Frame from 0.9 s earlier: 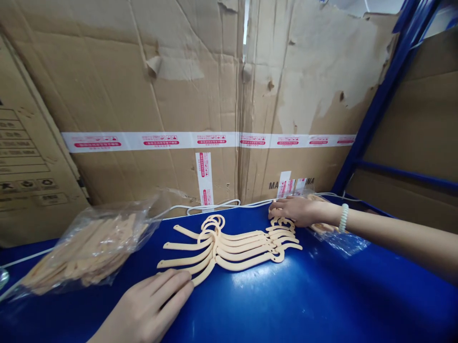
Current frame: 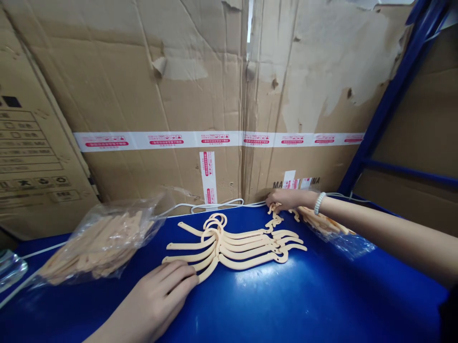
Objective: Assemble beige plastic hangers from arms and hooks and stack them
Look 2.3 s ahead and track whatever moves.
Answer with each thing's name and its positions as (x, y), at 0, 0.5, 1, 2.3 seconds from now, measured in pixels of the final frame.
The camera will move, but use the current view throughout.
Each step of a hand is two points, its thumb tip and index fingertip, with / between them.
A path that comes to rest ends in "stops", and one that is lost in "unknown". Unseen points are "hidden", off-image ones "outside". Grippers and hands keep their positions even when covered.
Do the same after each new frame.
pile of small beige hooks: (276, 216) (277, 222) (277, 222) (265, 211)

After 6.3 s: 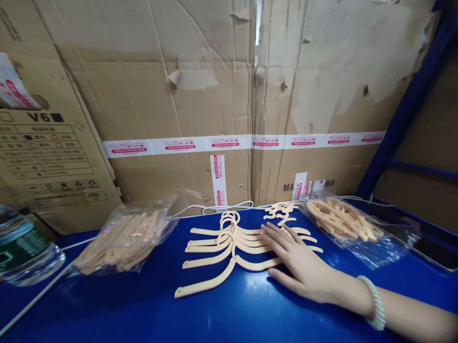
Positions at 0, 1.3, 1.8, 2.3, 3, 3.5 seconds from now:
beige plastic hanger: (235, 258) (234, 259) (234, 259) (234, 259) (237, 263) (272, 241)
small beige curved hook piece: hidden hidden (268, 197) (240, 256) (173, 271) (169, 266)
right hand: (269, 271)/(258, 235) (266, 209)/(270, 207) (267, 196)/(268, 199) (256, 281)/(253, 286) (258, 272)/(258, 276) (284, 261)/(281, 254)

